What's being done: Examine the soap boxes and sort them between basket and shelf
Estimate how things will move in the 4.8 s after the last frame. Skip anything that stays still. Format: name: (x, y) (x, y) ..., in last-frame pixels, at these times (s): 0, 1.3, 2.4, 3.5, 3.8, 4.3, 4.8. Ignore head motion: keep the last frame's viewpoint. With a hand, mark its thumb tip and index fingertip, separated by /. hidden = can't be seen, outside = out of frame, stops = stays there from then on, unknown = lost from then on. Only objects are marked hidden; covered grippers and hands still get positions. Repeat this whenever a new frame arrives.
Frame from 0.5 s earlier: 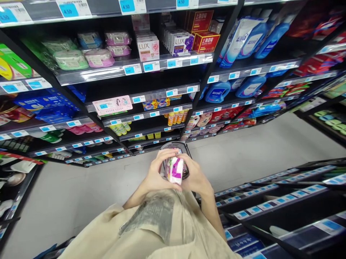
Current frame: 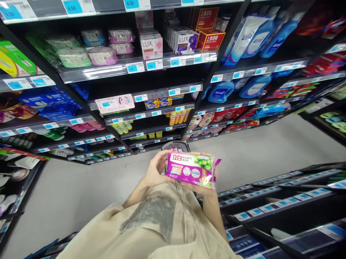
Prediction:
magenta wrapped soap bar: (191, 170) (186, 166) (171, 169) (191, 170) (191, 171) (190, 165) (178, 166)
left hand: (175, 186)/(171, 152) (164, 186)/(159, 167) (176, 187)/(167, 162) (176, 183)/(166, 152) (176, 186)/(166, 155) (177, 173)/(172, 152) (175, 176)/(180, 158)
right hand: (181, 186)/(201, 155) (180, 179)/(196, 154) (172, 174)/(169, 157) (178, 182)/(192, 158) (180, 184)/(192, 159) (179, 175)/(191, 154) (177, 169)/(175, 152)

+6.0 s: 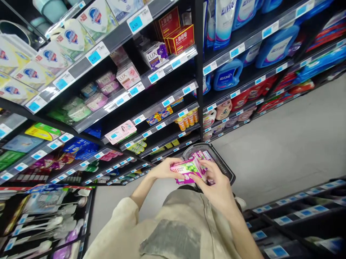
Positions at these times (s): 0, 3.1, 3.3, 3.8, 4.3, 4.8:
magenta wrapped soap bar: (187, 171) hidden (160, 85) hidden hidden hidden
right hand: (192, 173)/(196, 162) (226, 175)/(226, 179) (226, 176)/(227, 180) (205, 179)/(213, 179) (222, 172)/(231, 173) (225, 173)/(240, 174)

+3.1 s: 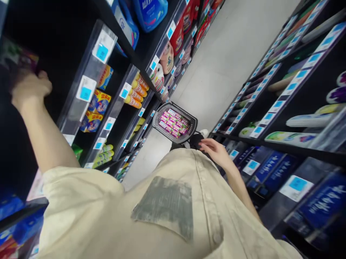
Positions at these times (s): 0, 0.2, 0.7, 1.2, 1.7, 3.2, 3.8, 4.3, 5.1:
magenta wrapped soap bar: hidden hidden hidden hidden hidden (185, 130) (185, 130) (184, 131) (175, 133)
right hand: (200, 145)/(200, 143) (200, 145)/(200, 143) (184, 150)/(189, 143) (193, 133)/(198, 127) (194, 130)/(203, 121) (184, 134)/(187, 127) (184, 134)/(186, 126) (183, 134)/(187, 127) (173, 136)/(178, 130)

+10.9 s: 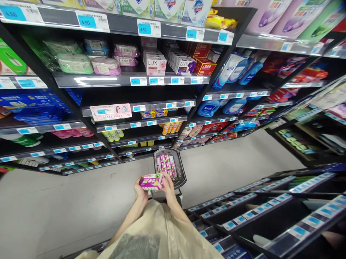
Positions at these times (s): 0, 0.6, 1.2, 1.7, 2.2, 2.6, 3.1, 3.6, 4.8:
left hand: (142, 177)/(145, 176) (151, 177)/(154, 176) (146, 178)/(157, 181) (145, 178)/(156, 181) (145, 177)/(157, 181) (146, 179)/(156, 181) (152, 187)/(158, 181) (143, 177)/(143, 172) (140, 177)/(141, 174)
right hand: (161, 179)/(160, 174) (153, 187)/(160, 176) (154, 186)/(158, 173) (155, 186)/(158, 173) (155, 186)/(158, 173) (154, 187)/(159, 175) stops

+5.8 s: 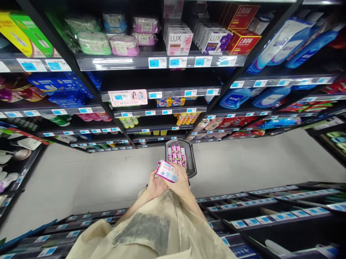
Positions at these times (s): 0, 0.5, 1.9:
magenta wrapped soap bar: (167, 171) (166, 168) (178, 171)
left hand: (158, 169)/(172, 172) (162, 172)/(167, 166) (176, 176)/(171, 170)
right hand: (165, 177)/(169, 163) (166, 177)/(169, 164) (189, 162)/(187, 174)

